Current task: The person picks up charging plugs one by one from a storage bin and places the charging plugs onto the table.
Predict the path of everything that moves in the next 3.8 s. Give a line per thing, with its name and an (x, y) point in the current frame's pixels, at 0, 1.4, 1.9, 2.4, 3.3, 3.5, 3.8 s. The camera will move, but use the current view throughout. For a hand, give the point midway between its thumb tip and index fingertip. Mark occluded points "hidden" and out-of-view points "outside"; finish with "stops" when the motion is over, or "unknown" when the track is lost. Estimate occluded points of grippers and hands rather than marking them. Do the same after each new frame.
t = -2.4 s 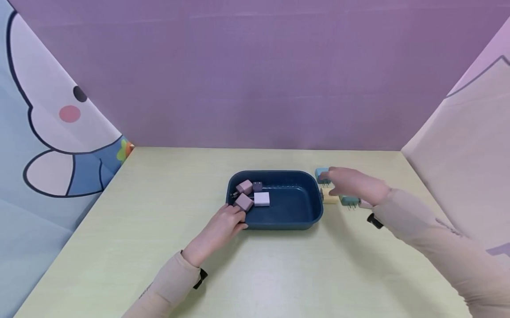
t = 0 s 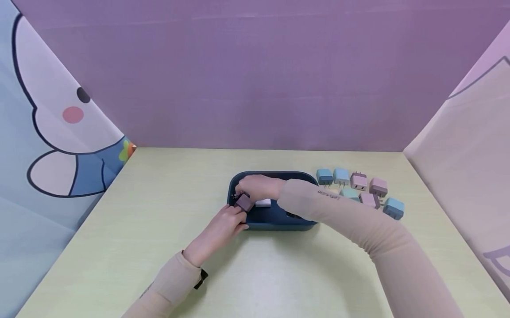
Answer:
pink and grey charging plug: (245, 203) (244, 204) (251, 198) (261, 193) (281, 188) (286, 186) hidden
right hand: (241, 199) (242, 207) (248, 198) (260, 192) (280, 188) (287, 186) unknown

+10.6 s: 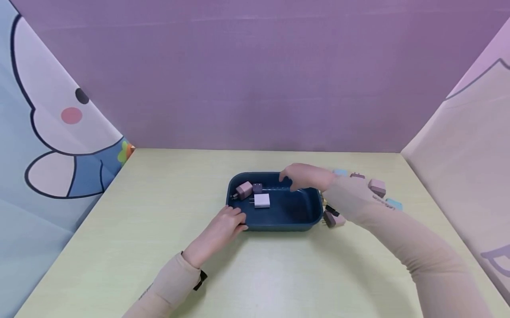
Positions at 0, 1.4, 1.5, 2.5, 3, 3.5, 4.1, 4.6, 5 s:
white charging plug: (262, 201) (262, 201) (262, 201) (260, 204) (260, 206) (262, 204) (264, 203) (270, 199) (279, 196)

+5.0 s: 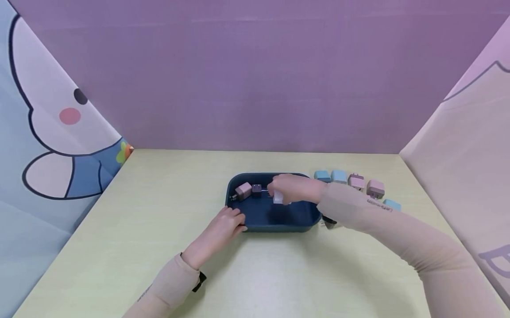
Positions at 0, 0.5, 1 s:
white charging plug: (279, 197) (291, 194) (307, 192)
right hand: (276, 200) (289, 199) (305, 197)

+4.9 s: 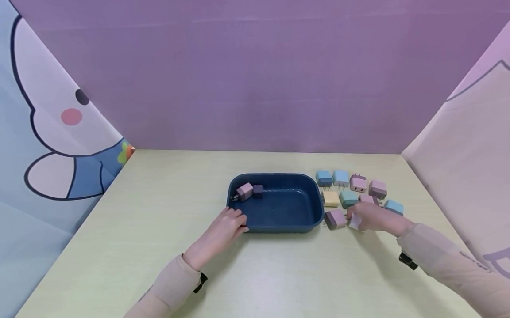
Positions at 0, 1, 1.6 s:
right hand: (352, 225) (349, 211) (338, 197)

